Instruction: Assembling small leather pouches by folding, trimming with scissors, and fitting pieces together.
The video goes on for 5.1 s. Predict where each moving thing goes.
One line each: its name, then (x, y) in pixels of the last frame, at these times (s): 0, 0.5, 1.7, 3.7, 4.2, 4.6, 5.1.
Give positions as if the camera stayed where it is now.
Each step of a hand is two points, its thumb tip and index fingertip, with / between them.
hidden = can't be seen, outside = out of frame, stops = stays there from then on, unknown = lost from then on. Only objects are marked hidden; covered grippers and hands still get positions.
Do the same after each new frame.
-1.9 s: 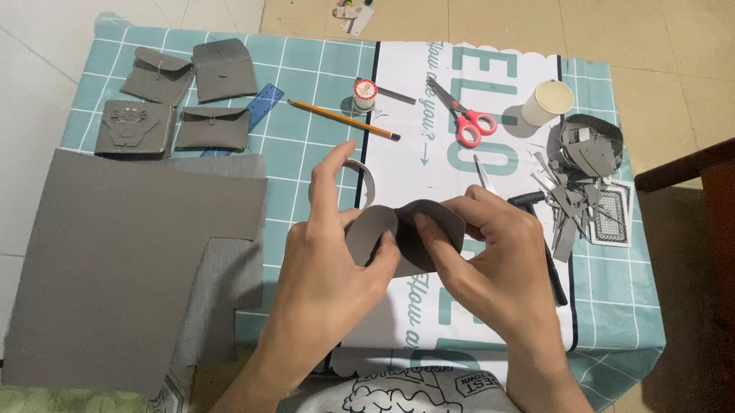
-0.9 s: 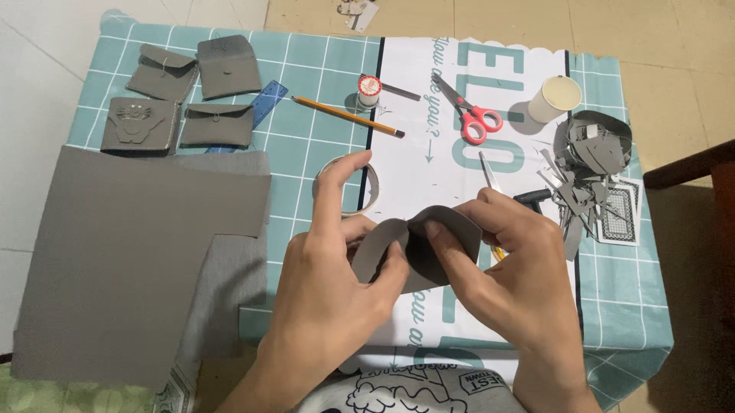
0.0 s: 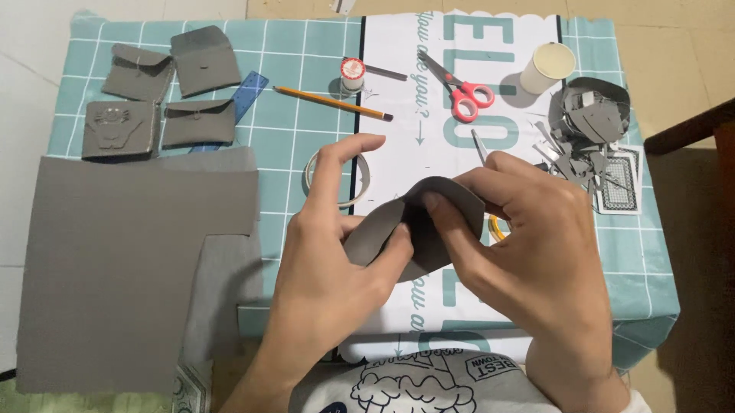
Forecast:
small grey leather pouch with rounded flap: (416, 229) (416, 237) (414, 273) (388, 258) (401, 268) (410, 269) (413, 260)
left hand: (397, 230)/(385, 150) (408, 235)/(412, 214) (397, 264)/(394, 282) (387, 242)/(393, 225) (409, 252)/(407, 241) (419, 253)/(408, 245) (402, 255)/(419, 242)
right hand: (438, 197)/(460, 233) (441, 213)/(451, 236) (432, 231)/(474, 274) unknown

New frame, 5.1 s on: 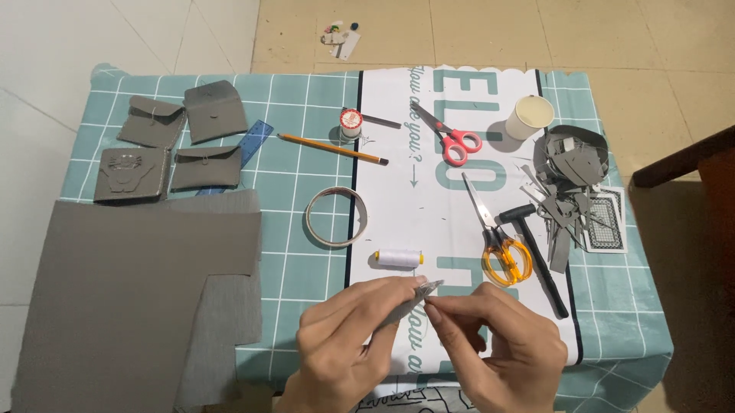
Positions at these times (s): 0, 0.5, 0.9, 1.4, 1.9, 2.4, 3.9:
small grey leather pouch with rounded flap: (408, 303) (408, 320) (409, 325) (396, 300) (355, 290) (364, 300) (376, 328)
needle with white thread: (425, 297) (422, 299) (423, 311) (408, 302) (436, 304) (419, 294) (411, 282)
left hand: (398, 298)/(412, 287) (411, 309)/(410, 300) (394, 314)/(415, 314) (392, 295)/(400, 288) (366, 278)/(353, 249) (352, 304)/(351, 271) (391, 305)/(368, 235)
right hand: (429, 307)/(431, 310) (430, 308)/(432, 302) (430, 306)/(434, 312) (414, 308)/(414, 312) (445, 310)/(443, 312) (431, 293)/(433, 302) (435, 285)/(424, 271)

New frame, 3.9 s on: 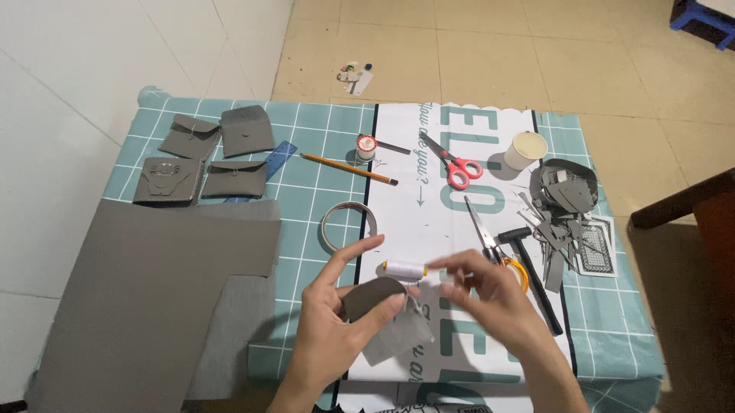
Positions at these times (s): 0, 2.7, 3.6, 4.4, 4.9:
small grey leather pouch with rounded flap: (388, 318) (364, 256) (375, 276) (399, 304) (374, 280)
needle with white thread: (418, 287) hidden (413, 271) (424, 276) (391, 261)
left hand: (403, 296)/(384, 238) (387, 248)/(388, 234) (403, 266)/(399, 260) (398, 298)/(412, 280) (391, 277)/(387, 256)

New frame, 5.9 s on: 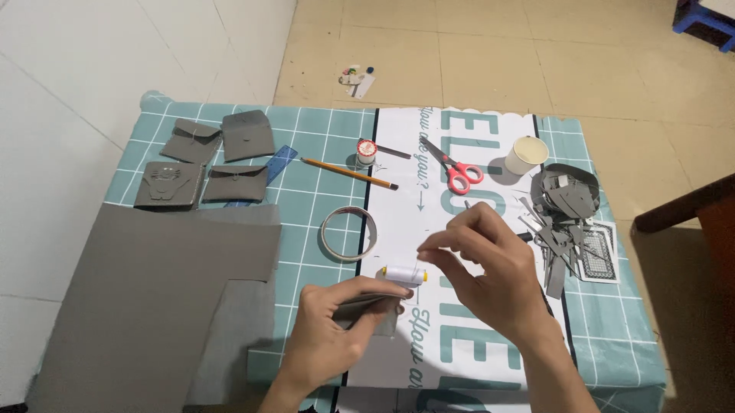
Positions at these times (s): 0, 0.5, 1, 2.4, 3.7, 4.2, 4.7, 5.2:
small grey leather pouch with rounded flap: (370, 313) (380, 334) (365, 305) (333, 306) (217, 342) (211, 365) (212, 364) (220, 364)
orange-handled scissors: (469, 206) (469, 206) (469, 206) (469, 206) (466, 264) (391, 340) outside (270, 408)
needle with white thread: (413, 270) (426, 305) (404, 272) hidden (319, 298) (297, 308) (289, 311) (296, 310)
left hand: (387, 304)/(403, 292) (389, 326)/(416, 312) (393, 297)/(397, 289) (356, 287)/(361, 277) (241, 326)/(240, 326) (227, 340)/(227, 348) (224, 335)/(231, 341) (232, 339)/(244, 336)
right hand: (423, 250)/(427, 252) (423, 275)/(425, 282) (442, 243)/(429, 235) unknown

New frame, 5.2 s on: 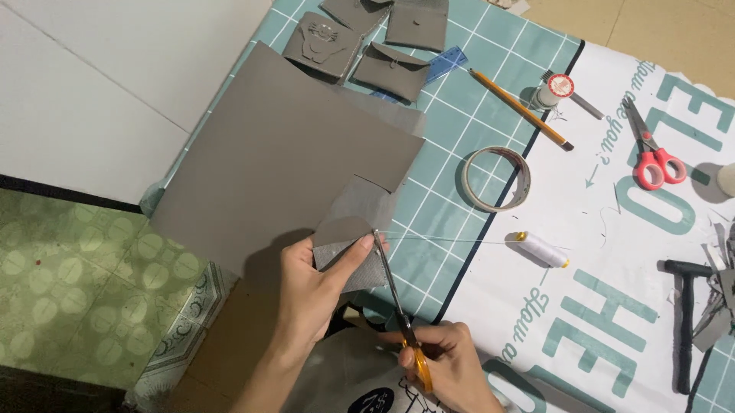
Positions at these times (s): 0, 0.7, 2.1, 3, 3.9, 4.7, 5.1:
small grey leather pouch with rounded flap: (349, 257) (347, 257) (360, 233) (445, 199) hidden (444, 200) (444, 200)
orange-handled scissors: (405, 328) (404, 326) (557, 315) stops
needle with white thread: (446, 240) (445, 239) hidden hidden (626, 283) (552, 204) (501, 332)
left hand: (369, 239)/(377, 240) (368, 240)/(377, 238) (388, 248)/(362, 201) (480, 230)/(471, 185) (588, 193)/(616, 199) (374, 91)/(377, 99) (430, 310)/(423, 320)
right hand: (394, 346)/(379, 344) (390, 344)/(388, 358) (599, 346)/(603, 319) (620, 218)/(633, 207) (622, 280)/(602, 284) (731, 278)/(704, 263) (550, 381)/(555, 371)

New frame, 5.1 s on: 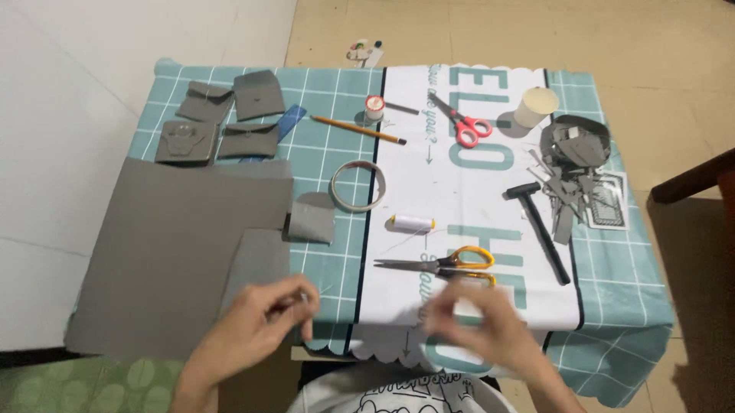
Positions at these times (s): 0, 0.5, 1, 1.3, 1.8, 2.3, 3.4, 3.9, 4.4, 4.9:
needle with white thread: (362, 293) (325, 285) (325, 285) (325, 285) (325, 285) (325, 285) (325, 285) (325, 285) hidden hidden
left hand: (315, 305)/(314, 316) (275, 325)/(287, 304) (323, 344)/(354, 335) (364, 367)/(351, 334) (352, 325)/(352, 325) (346, 318)/(352, 319) (355, 325)/(358, 324) (363, 336)/(349, 350) (371, 316)/(372, 315) (396, 246)/(418, 239)
right hand: (432, 317)/(431, 307) (414, 355)/(405, 349) (415, 355)/(408, 348) (415, 330)/(416, 328) (407, 376)/(411, 349) (375, 368)/(378, 324) unknown

